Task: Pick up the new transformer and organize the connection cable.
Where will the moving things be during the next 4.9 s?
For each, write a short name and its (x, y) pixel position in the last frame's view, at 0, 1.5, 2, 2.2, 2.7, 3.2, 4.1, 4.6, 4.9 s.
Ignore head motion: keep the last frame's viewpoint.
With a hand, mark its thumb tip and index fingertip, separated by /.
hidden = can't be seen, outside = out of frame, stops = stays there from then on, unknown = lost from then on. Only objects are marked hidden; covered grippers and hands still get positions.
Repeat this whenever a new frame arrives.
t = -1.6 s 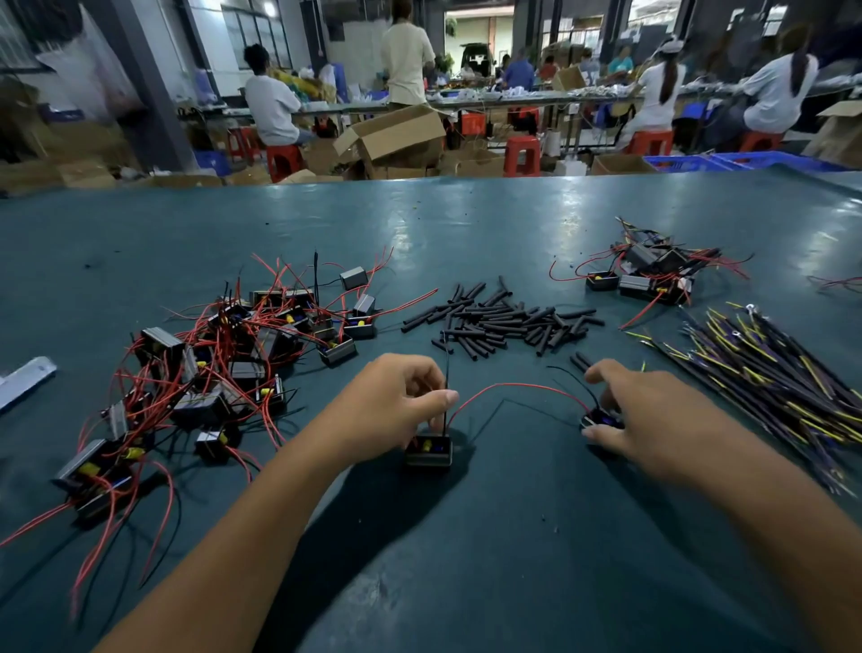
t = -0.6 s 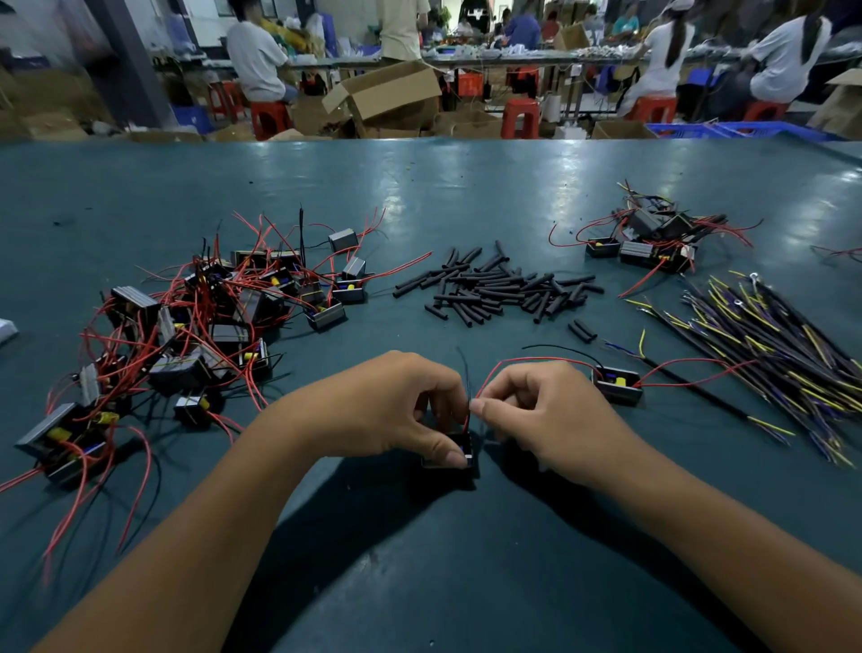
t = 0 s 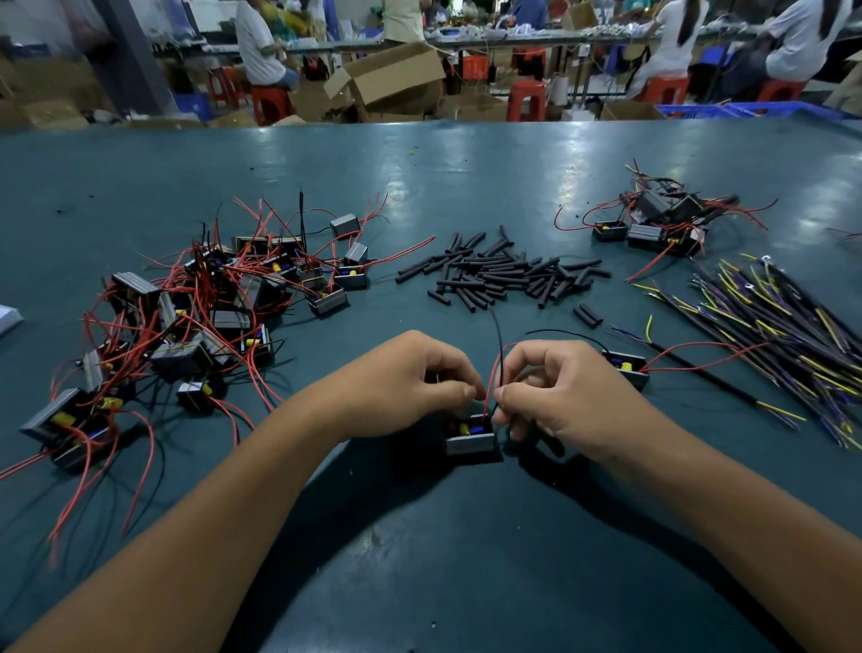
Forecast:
black transformer with red and black wires: (470, 435) (463, 422) (480, 431) (474, 424) (465, 398) hidden hidden hidden hidden
black transformer with red and black wires: (625, 369) (625, 369) (625, 369) (625, 369) (625, 369) (625, 369) (602, 381) (591, 386) (587, 385)
left hand: (475, 392)/(481, 402) (505, 372)/(501, 386) (510, 357)/(511, 357) (497, 343)/(499, 353) (476, 317)/(477, 331) (495, 313)/(492, 325) (520, 311)/(518, 333) (530, 324)/(538, 331) (533, 325)/(541, 332)
right hand: (499, 397)/(500, 398) (502, 376)/(509, 403) (498, 367)/(503, 387) (498, 373)/(498, 381) (501, 390)/(511, 397) (575, 293)/(589, 325) (562, 304)/(550, 317) (556, 306)/(539, 307) (548, 307)/(539, 313)

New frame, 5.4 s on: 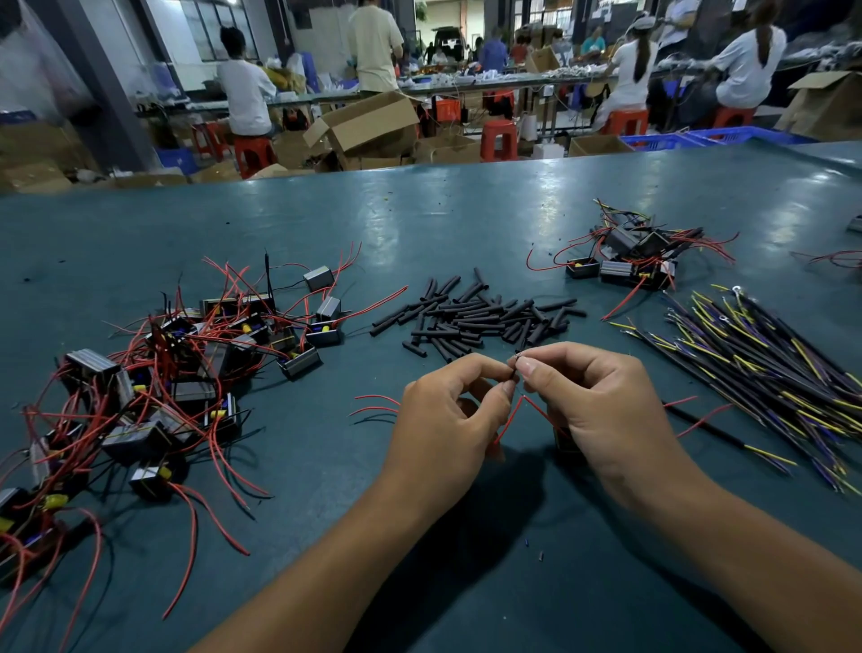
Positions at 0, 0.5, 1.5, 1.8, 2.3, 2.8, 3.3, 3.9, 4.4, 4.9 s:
left hand: (507, 382)/(515, 388) (506, 380)/(515, 388) (493, 368)/(480, 391) (468, 368)/(476, 383) (494, 380)/(486, 395) (468, 373)/(476, 383) (491, 380)/(478, 405) (489, 400)/(488, 384) (491, 392)/(481, 382) (481, 388)/(480, 410)
right hand: (520, 361)/(513, 368) (520, 362)/(516, 371) (501, 392)/(497, 395) (500, 393)/(501, 400) (501, 398)/(496, 398) (504, 396)/(506, 403) (501, 399)/(496, 401) (503, 397)/(503, 403) (500, 398)/(501, 405) (498, 401)/(495, 407)

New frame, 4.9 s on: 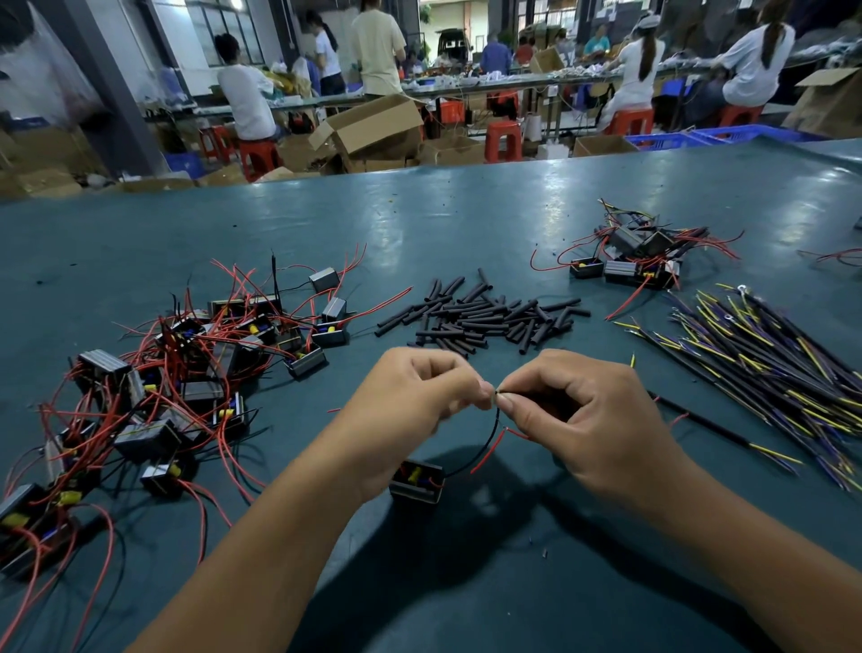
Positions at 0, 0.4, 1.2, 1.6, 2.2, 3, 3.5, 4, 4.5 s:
left hand: (485, 385)/(483, 408) (474, 388)/(485, 373) (480, 405)/(484, 380) (490, 380)/(479, 376) (492, 389)/(488, 407) (495, 393)/(489, 414) (496, 382)/(490, 378) (492, 390)/(480, 412) (497, 405)/(499, 388)
right hand: (501, 399)/(498, 405) (502, 396)/(506, 402) (507, 395)/(512, 404) (507, 394)/(512, 403) (504, 397)/(508, 408) (505, 395)/(510, 408) stops

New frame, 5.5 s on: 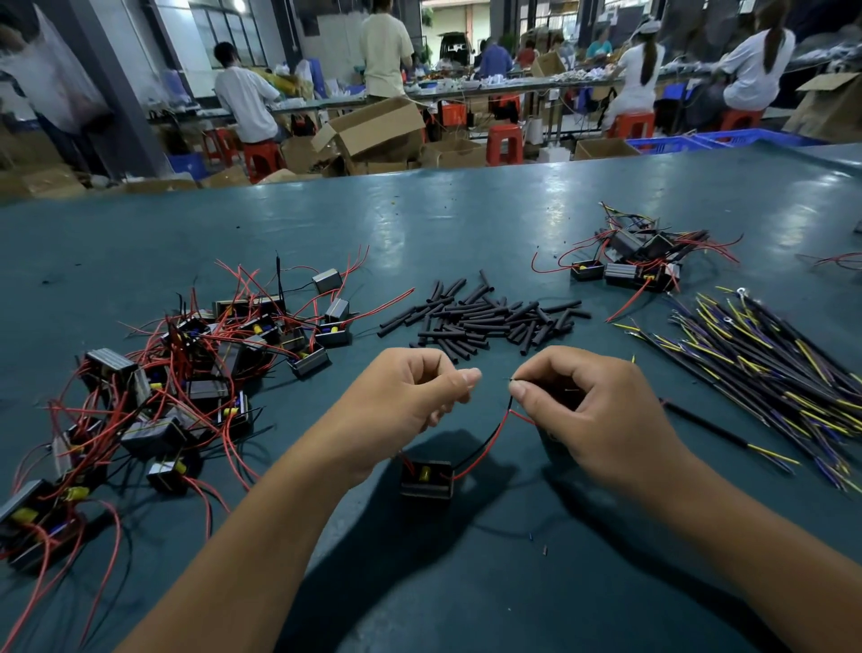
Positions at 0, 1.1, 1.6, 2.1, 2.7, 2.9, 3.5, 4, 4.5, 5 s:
black transformer with red and black wires: (427, 479) (435, 468) (441, 471) (452, 482) (455, 479) (478, 482) (482, 486) (481, 486) (477, 485) (472, 479)
black transformer with red and black wires: (552, 439) (565, 424) (565, 424) (556, 431) (548, 431) (547, 431) stops
long black sleeve tube: hidden hidden (539, 303) (530, 349) (544, 342) (553, 337) (553, 308) (549, 311) (538, 330) (525, 373)
left hand: (478, 372)/(460, 402) (490, 380)/(495, 385) (502, 379)/(489, 379) (497, 361)/(514, 371) (467, 358)/(499, 377) (518, 366)/(540, 374) (529, 374)/(546, 376) (525, 373)/(547, 377) (529, 389)/(540, 380) (522, 433)/(509, 428)
right hand: (512, 387)/(520, 401) (556, 323)/(536, 316) (531, 304)/(530, 312) (531, 339)/(522, 345) (544, 328)/(543, 341) (549, 328)/(546, 345) (566, 304)/(546, 289) (561, 306)/(535, 292) (541, 326)/(526, 314) (511, 372)/(531, 371)

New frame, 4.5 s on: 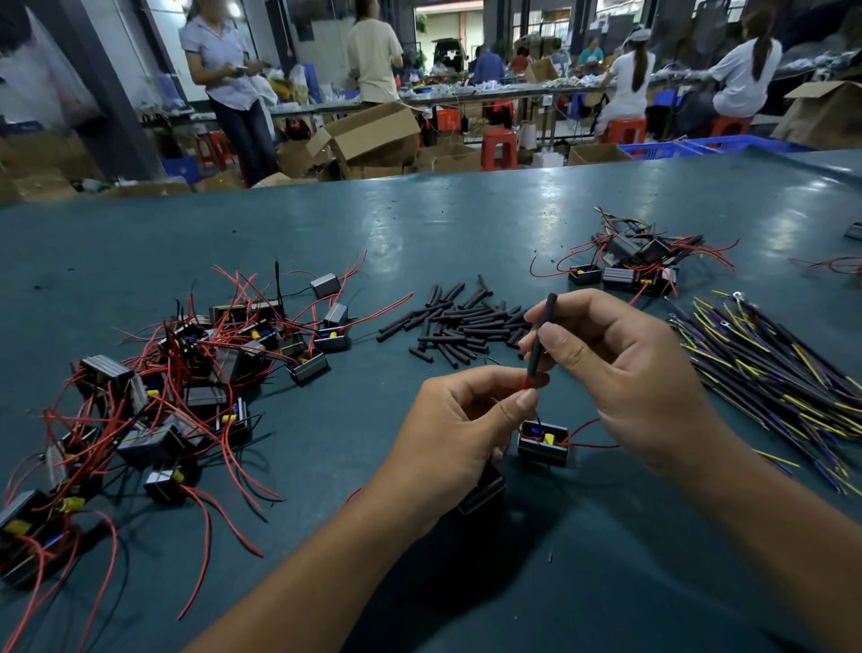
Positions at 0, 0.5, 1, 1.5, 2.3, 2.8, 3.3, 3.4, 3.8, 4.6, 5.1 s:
black transformer with red and black wires: (481, 491) (476, 486) (479, 474) (483, 477) (484, 466) (489, 463) (474, 452) (472, 451) (475, 457) (478, 462) (482, 453)
black transformer with red and black wires: (543, 443) (545, 441) (531, 439) (529, 439) (520, 431) (513, 420) (514, 430) (515, 431) (523, 436) (528, 442) (520, 433)
long black sleeve tube: (541, 335) (528, 378) (521, 398) (523, 388) (521, 391) (508, 388) (490, 385) (489, 387) (497, 398) (506, 402) (485, 380)
left hand: (533, 395)/(543, 385) (526, 439)/(512, 434) (512, 430)/(499, 431) (521, 424)/(512, 426) (510, 432)/(496, 428) (519, 431)/(497, 419) (496, 411)/(487, 408) (493, 414)/(486, 410) (492, 423)/(496, 422) (517, 428)/(498, 428) (506, 374)/(500, 386)
right hand: (545, 332)/(529, 319) (515, 378)/(534, 376) (516, 393)/(535, 389) (514, 401)/(522, 398) (514, 405)/(523, 404) (508, 429)/(528, 399) (530, 432)/(521, 420) (529, 436)/(523, 420) (518, 442)/(517, 415) (527, 375)/(532, 378) (551, 343)/(567, 342)

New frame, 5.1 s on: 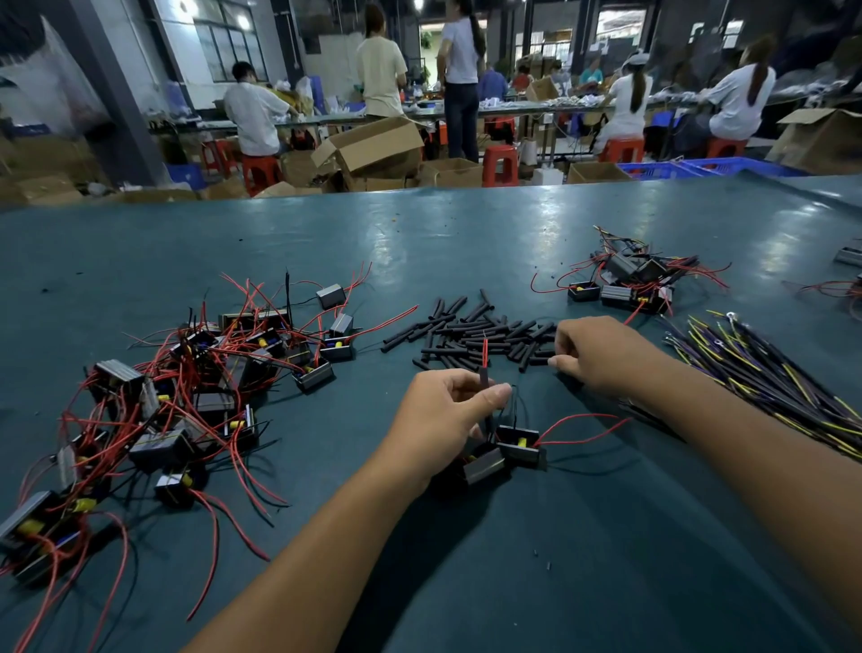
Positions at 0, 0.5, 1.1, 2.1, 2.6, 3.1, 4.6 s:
black transformer with red and black wires: (481, 464) (484, 472) (473, 492) (481, 491) (480, 496) stops
black transformer with red and black wires: (519, 446) (525, 451) (513, 464) stops
long black sleeve tube: (485, 393) (498, 409) (490, 418) (503, 419) (509, 427) stops
left hand: (506, 388)/(500, 399) (485, 368)/(508, 402) (497, 399)/(493, 398) (503, 394)/(525, 377) (501, 408)/(529, 396) stops
right hand: (549, 358)/(565, 358) (529, 449)/(531, 435) (531, 398)/(529, 400) (560, 365)/(529, 359) (546, 395)/(547, 379) (552, 379)/(556, 383) (570, 340)/(590, 339)

